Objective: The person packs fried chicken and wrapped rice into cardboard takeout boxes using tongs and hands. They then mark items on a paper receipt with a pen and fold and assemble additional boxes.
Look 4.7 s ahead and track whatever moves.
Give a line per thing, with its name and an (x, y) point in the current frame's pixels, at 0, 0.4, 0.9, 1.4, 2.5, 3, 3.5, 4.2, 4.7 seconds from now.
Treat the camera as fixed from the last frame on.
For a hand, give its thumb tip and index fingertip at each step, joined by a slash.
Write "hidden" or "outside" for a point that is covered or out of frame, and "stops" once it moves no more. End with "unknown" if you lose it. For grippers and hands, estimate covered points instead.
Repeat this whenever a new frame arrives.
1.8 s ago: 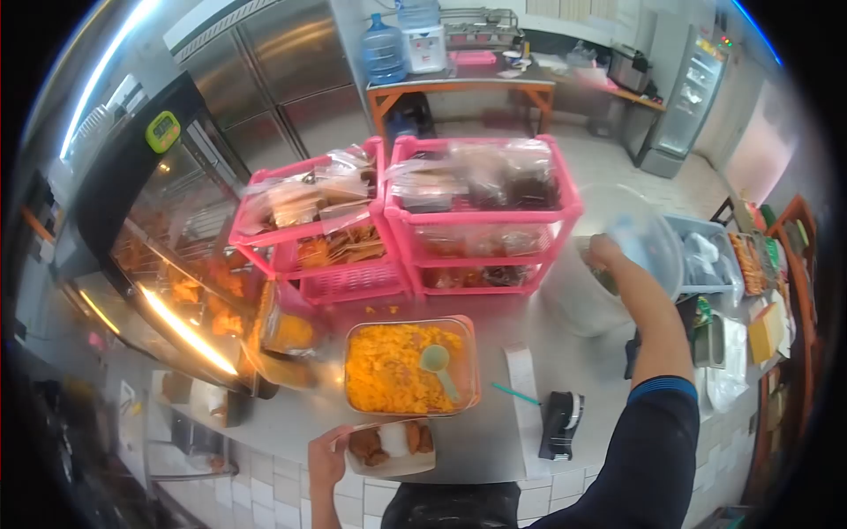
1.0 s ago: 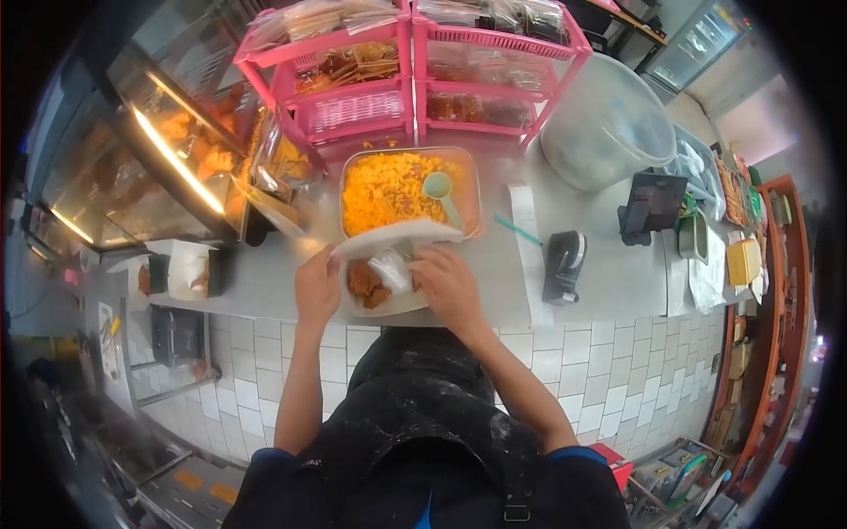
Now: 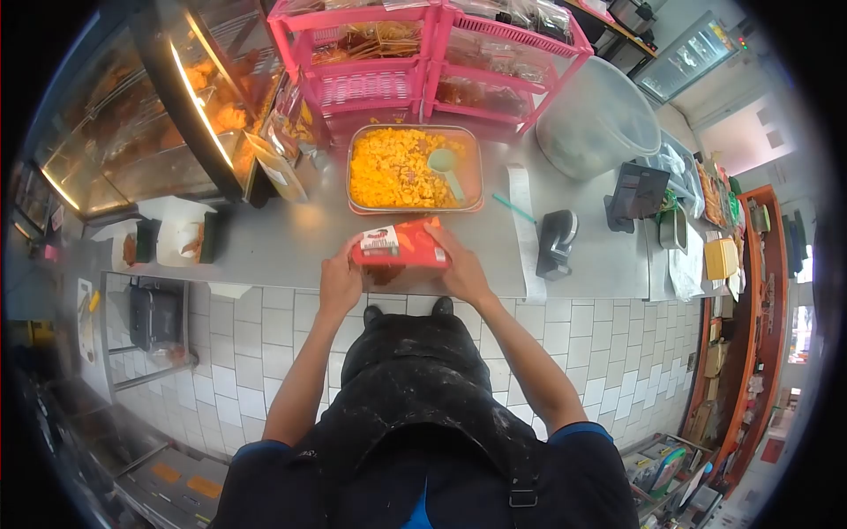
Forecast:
red cardboard takeout box: (400, 254) (404, 255) (402, 250) (407, 254) (436, 245) (429, 246) (421, 247) stops
teal pen: (513, 209) (513, 209) (513, 209) (513, 209) (513, 209) (513, 209) (513, 209) (514, 202) (572, 249)
left hand: (355, 252)/(362, 235) (381, 284)/(367, 247) (400, 280)/(415, 246) (390, 281)/(417, 256) (443, 271)/(439, 238) (438, 274)/(439, 236) (483, 276)/(489, 257) (535, 272)/(527, 230) (535, 272)/(527, 228)
right hand: (441, 252)/(432, 226) (443, 265)/(433, 230) (434, 277)/(422, 241) (447, 282)/(429, 254) (546, 291)/(541, 295) (435, 272)/(444, 270) (556, 269)/(592, 267) (533, 212)/(534, 205) (550, 244)/(554, 240)

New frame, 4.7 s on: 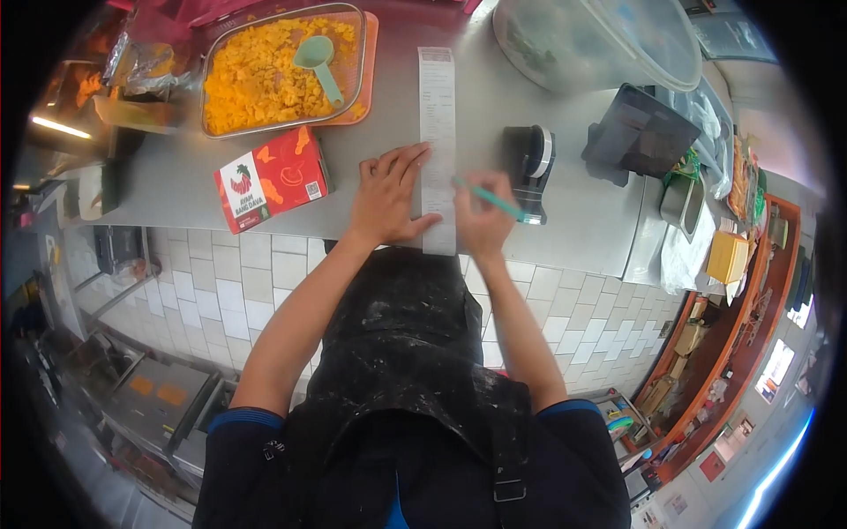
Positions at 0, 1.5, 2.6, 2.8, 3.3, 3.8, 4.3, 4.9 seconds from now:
teal pen: (494, 200) (443, 141) stops
left hand: (437, 217)/(429, 153) (294, 378)/(290, 368) (318, 326)/(322, 325) (300, 318)/(303, 318) (319, 319)/(319, 319) (304, 313)/(302, 309) (162, 270)/(165, 267) (74, 214)/(80, 209)
right hand: (462, 183)/(470, 177) (474, 242)/(476, 236) (509, 239)/(506, 237) (480, 267)/(489, 270) (493, 325)/(492, 332) (477, 266)/(475, 283) (271, 267)/(289, 270) (157, 269)/(171, 271)

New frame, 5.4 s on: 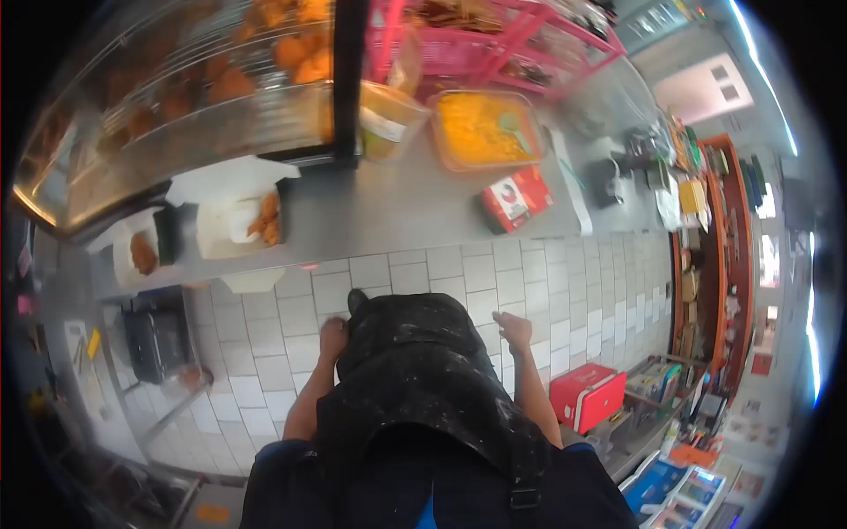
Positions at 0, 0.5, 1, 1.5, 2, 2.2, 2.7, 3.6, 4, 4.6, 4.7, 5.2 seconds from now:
red cardboard takeout box: hidden hidden hidden hidden hidden hidden hidden (491, 234) (494, 255) (548, 340) (531, 358) (360, 488)
left hand: (345, 323)/(343, 325) (354, 341)/(346, 346) (429, 352)/(424, 353) (459, 293)/(456, 294) (486, 349)/(470, 339) (485, 359)/(472, 344) (457, 321)/(448, 308) (468, 242)/(478, 220) (462, 233)/(471, 214) (516, 361)/(495, 343) (493, 380)/(471, 367) (353, 505)/(338, 496)
right hand: (495, 317)/(497, 317) (512, 373)/(513, 372) (522, 390)/(517, 393) (540, 357)/(536, 361) (535, 362)/(539, 362) (529, 376)/(531, 377) (512, 330)/(510, 333) (482, 248)/(476, 248) (486, 266)/(480, 268) (555, 338)/(545, 335) (542, 347)/(530, 349) (369, 433)/(364, 426)

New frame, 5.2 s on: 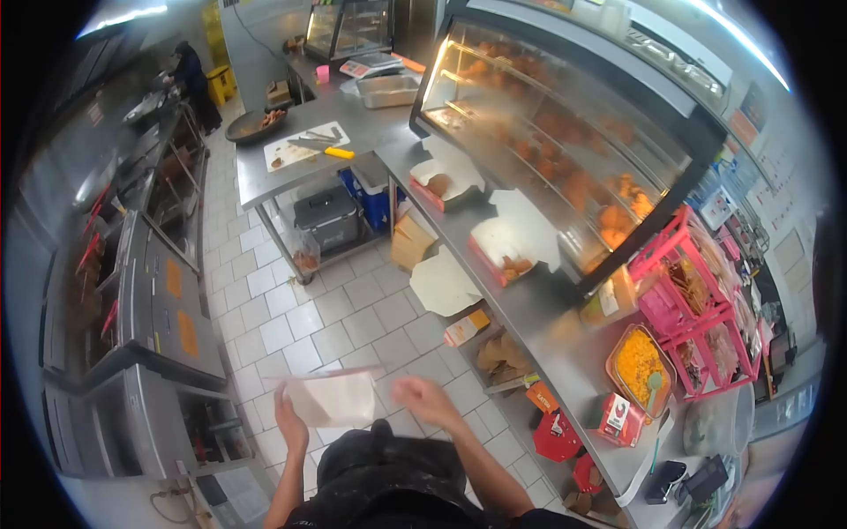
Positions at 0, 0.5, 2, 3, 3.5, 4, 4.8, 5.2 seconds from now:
red cardboard takeout box: (331, 395) (319, 258) (418, 157) stops
small open takeout box with chicken: (443, 183) (441, 176) (465, 198) stops
metal tongs: (320, 136) (320, 136) (385, 125) (428, 86) (442, 60) (441, 59) (422, 139) (408, 126)
fried chicken piece: hidden hidden (460, 58) (460, 58) (460, 56) (465, 59) (422, 160) (416, 159)
left hand: (288, 398)/(291, 384) (292, 276)/(294, 276) (379, 117)/(382, 110) (397, 66)/(400, 64) (363, 111)/(364, 114) (363, 111)/(363, 115) (398, 149)/(398, 151) (385, 150)/(384, 151)
right hand: (399, 388)/(394, 388) (434, 195)/(437, 191) (383, 118)/(391, 123) (426, 94)/(424, 101) (436, 61)/(441, 72) (440, 76)/(446, 77) (418, 153)/(425, 154) (400, 136)/(408, 142)

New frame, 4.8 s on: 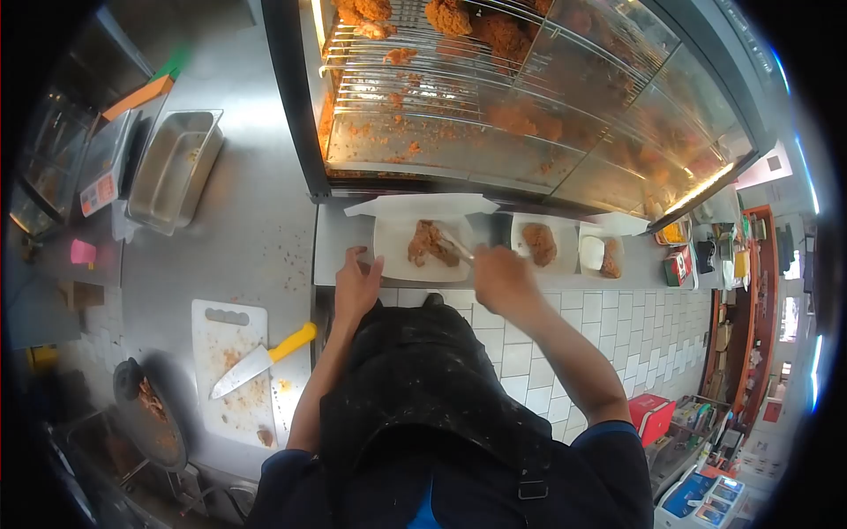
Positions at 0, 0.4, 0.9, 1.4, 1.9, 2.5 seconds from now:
metal tongs: (454, 246) (416, 251) (233, 302) (220, 347) hidden hidden
left hand: (380, 261)/(366, 254) (360, 278)/(346, 273) (312, 411)/(309, 411) (373, 460)/(351, 473) (306, 460)/(298, 467) (305, 457)/(305, 468)
right hand: (483, 276)/(487, 265) (434, 283)/(444, 272) (265, 320)/(258, 295) (374, 386)/(365, 375) (273, 261)/(274, 251) (227, 238)/(228, 229)

